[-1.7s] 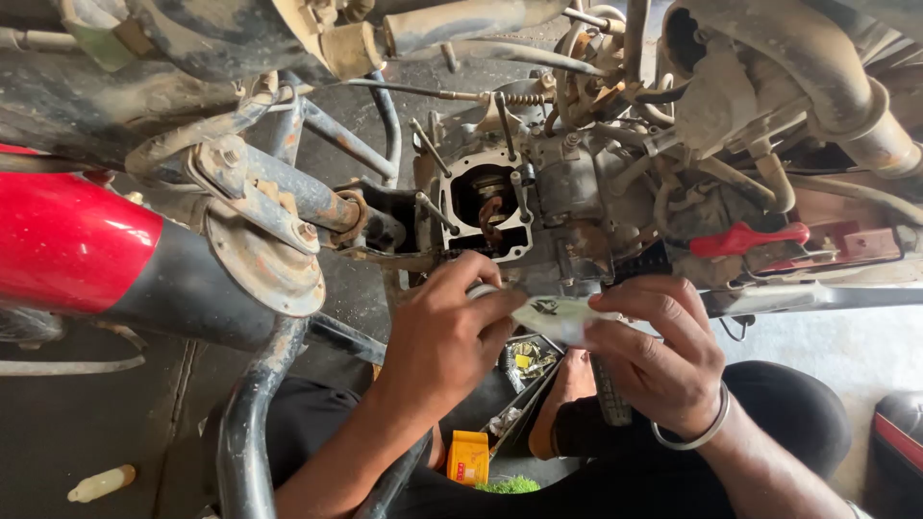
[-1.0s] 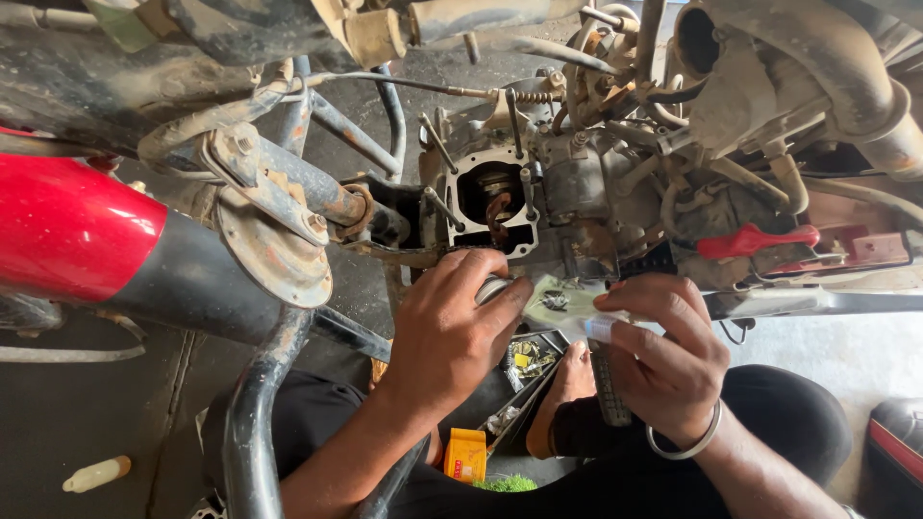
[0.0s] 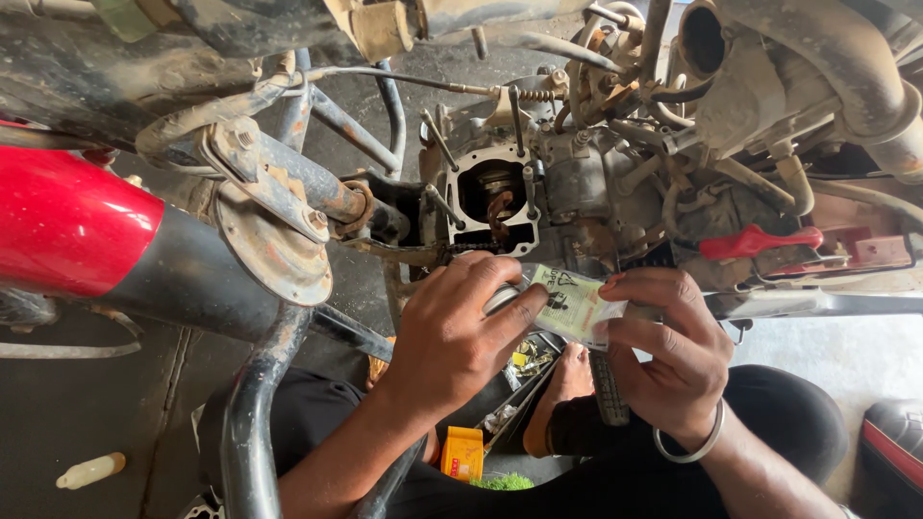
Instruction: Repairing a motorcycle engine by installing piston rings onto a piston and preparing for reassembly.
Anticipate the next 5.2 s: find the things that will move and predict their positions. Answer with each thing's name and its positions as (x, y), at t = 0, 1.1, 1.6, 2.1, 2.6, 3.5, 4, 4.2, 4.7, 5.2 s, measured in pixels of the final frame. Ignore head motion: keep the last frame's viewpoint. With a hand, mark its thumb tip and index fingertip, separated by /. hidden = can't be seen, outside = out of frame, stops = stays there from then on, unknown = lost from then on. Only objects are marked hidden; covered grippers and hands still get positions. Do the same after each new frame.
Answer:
silver piston: (502, 298) (492, 297) (499, 321) (506, 346) (515, 354) (511, 338) (514, 339) (514, 339) (498, 320) (501, 326)
small clear plastic bag: (574, 306) (571, 307) (580, 312) (565, 324) (566, 326) (559, 332) (561, 334) (562, 335) (558, 338) (564, 345)
pale green paper slip: (567, 303) (564, 304) (573, 308) (555, 324) (557, 324) (549, 335) (551, 339) (552, 339) (548, 343) (553, 353)
left hand: (532, 321)/(540, 291) (533, 321)/(538, 291) (557, 341)/(545, 256) (528, 296)/(542, 312) (524, 292)/(531, 332) (525, 282)/(547, 286) (523, 283)/(550, 282) (527, 285)/(551, 279) (528, 296)/(533, 287) (528, 298)/(536, 296)
right hand: (612, 326)/(607, 320) (592, 327)/(599, 318) (585, 330)/(584, 290) (566, 350)/(567, 311) (560, 350)/(556, 308) (564, 357)/(558, 314) (562, 363)/(553, 314) (559, 363)/(553, 316) (567, 368)/(552, 315) (562, 366)/(565, 322)

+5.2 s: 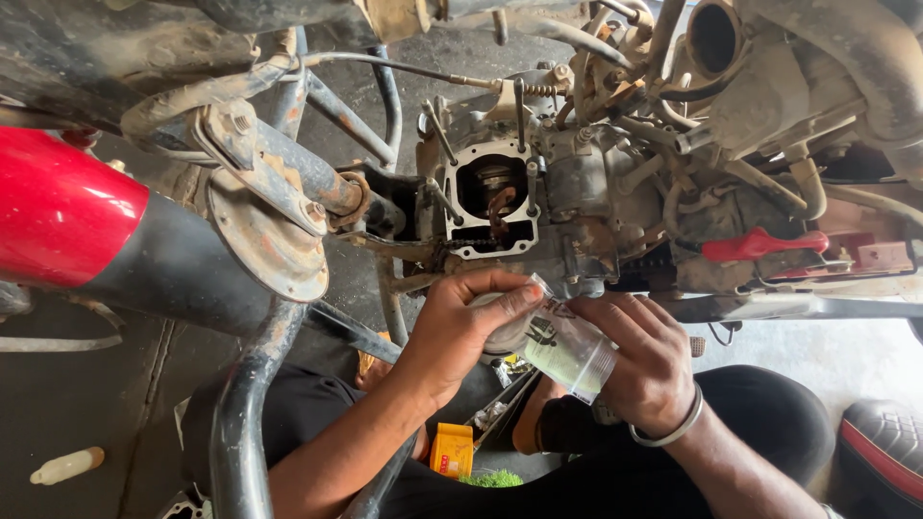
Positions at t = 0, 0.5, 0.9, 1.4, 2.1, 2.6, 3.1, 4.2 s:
small clear plastic bag: (567, 343) (568, 345) (567, 343) (575, 358) (572, 319) (571, 322) (568, 326) (519, 318)
pale green paper slip: (555, 350) (565, 350) (563, 349) (571, 365) (574, 327) (569, 329) (570, 338) (563, 316)
left hand: (531, 295)/(538, 293) (544, 331)/(552, 293) (540, 329)/(552, 298) (538, 317)/(541, 330) (536, 305)/(537, 299) (535, 312)/(536, 308) (549, 324)/(538, 302) (539, 332)/(537, 317)
right hand: (564, 364)/(569, 320) (556, 363)/(566, 321) (558, 366)/(566, 317) (560, 360)/(573, 325) (612, 363)/(553, 318) (619, 307)/(572, 309) (572, 329)/(569, 325) (594, 320)/(591, 306)

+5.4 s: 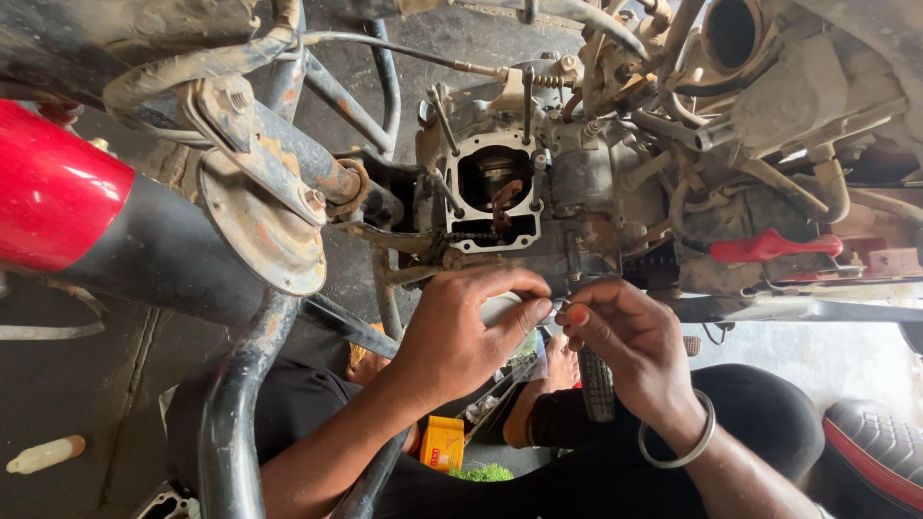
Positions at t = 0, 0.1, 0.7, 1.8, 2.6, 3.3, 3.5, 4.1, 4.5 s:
silver piston: (502, 313) (503, 314) hidden (502, 302) (505, 302) (505, 301) (501, 299) (525, 279) (539, 247)
small wire circlip: (558, 303) (558, 303) (565, 307) (549, 279) (557, 280) (555, 264) (559, 262) (573, 254) (608, 246)
left hand: (546, 308)/(544, 297) (549, 311)/(546, 297) (551, 334)/(559, 302) (539, 279)/(533, 267) (546, 284)/(541, 269) (539, 269)/(540, 268) (493, 237)/(527, 263) (567, 329)/(530, 222) (548, 308)/(535, 194)
right hand: (580, 316)/(572, 307) (578, 317)/(569, 308) (577, 324)/(572, 319) (606, 320)/(599, 316) (597, 320)/(604, 321) (569, 281)/(557, 277) (578, 271)/(560, 269) (587, 265)/(575, 253) (623, 254)/(607, 245)

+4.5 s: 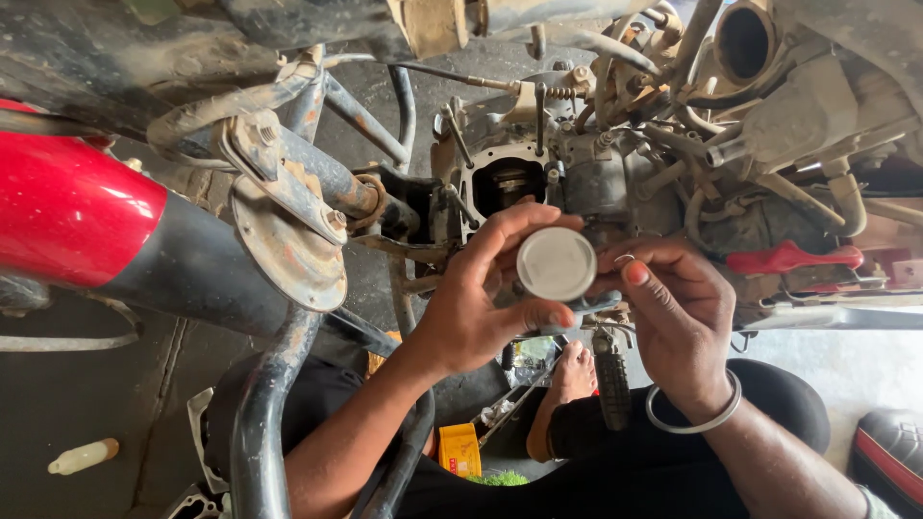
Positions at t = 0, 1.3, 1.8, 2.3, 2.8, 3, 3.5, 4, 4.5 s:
silver piston: (557, 264) (562, 276) (559, 282) (559, 280) (544, 278) (542, 281) (551, 278) (547, 286) (557, 293)
small wire circlip: (625, 261) (620, 283) (615, 282) (613, 306) (626, 290) (620, 289) (599, 285) (579, 304) (603, 303)
left hand: (566, 325)/(553, 212) (554, 330)/(554, 194) (558, 346)/(544, 203) (558, 343)/(539, 210) (525, 290)/(557, 234) (533, 289)/(553, 222) (511, 250)/(565, 220) (535, 277)/(566, 229) (547, 312)/(545, 220)
right hand: (640, 270)/(624, 260) (633, 293)/(622, 284) (632, 294)/(621, 283) (615, 315)/(626, 304) (638, 298)/(631, 289) (628, 298)/(627, 290) (606, 292)/(627, 285) (586, 304)/(597, 295) (606, 305)/(623, 294)

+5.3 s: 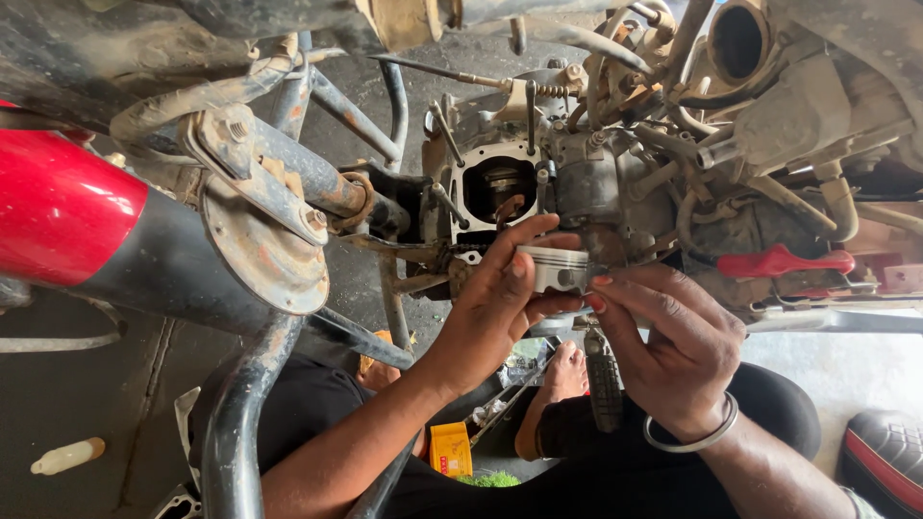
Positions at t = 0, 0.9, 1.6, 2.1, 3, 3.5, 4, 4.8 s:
left hand: (514, 260)/(554, 222) (537, 279)/(563, 232) (550, 301)/(548, 233) (557, 301)/(548, 235) (558, 309)/(546, 237) (557, 303)/(550, 239) (561, 303)/(556, 243) (557, 300)/(562, 246)
right hand: (598, 293)/(607, 280) (603, 290)/(609, 281) (603, 285)/(608, 272) (592, 290)/(602, 275) (586, 290)/(596, 273) (591, 290)/(602, 275) (593, 302)/(629, 281) (590, 290)/(620, 292)

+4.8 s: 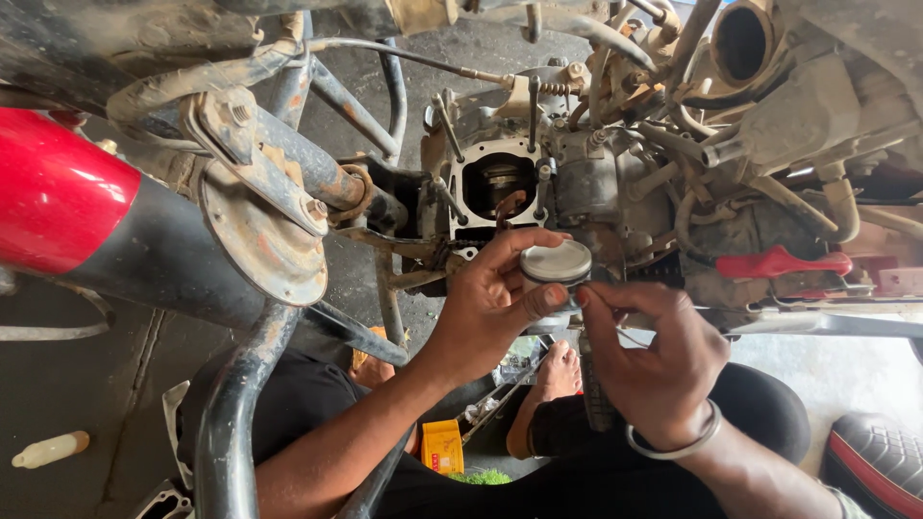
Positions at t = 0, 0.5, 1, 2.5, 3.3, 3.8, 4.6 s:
left hand: (558, 297)/(562, 244) (553, 286)/(558, 242) (560, 288)/(567, 245) (539, 290)/(564, 242) (556, 294)/(556, 238) (558, 297)/(557, 238) (562, 300)/(561, 239)
right hand: (590, 288)/(621, 291) (583, 310)/(584, 298) (584, 317)/(581, 300) (576, 301)/(581, 287) (580, 299)/(585, 286) (578, 304)/(585, 286) (580, 307)/(588, 289)

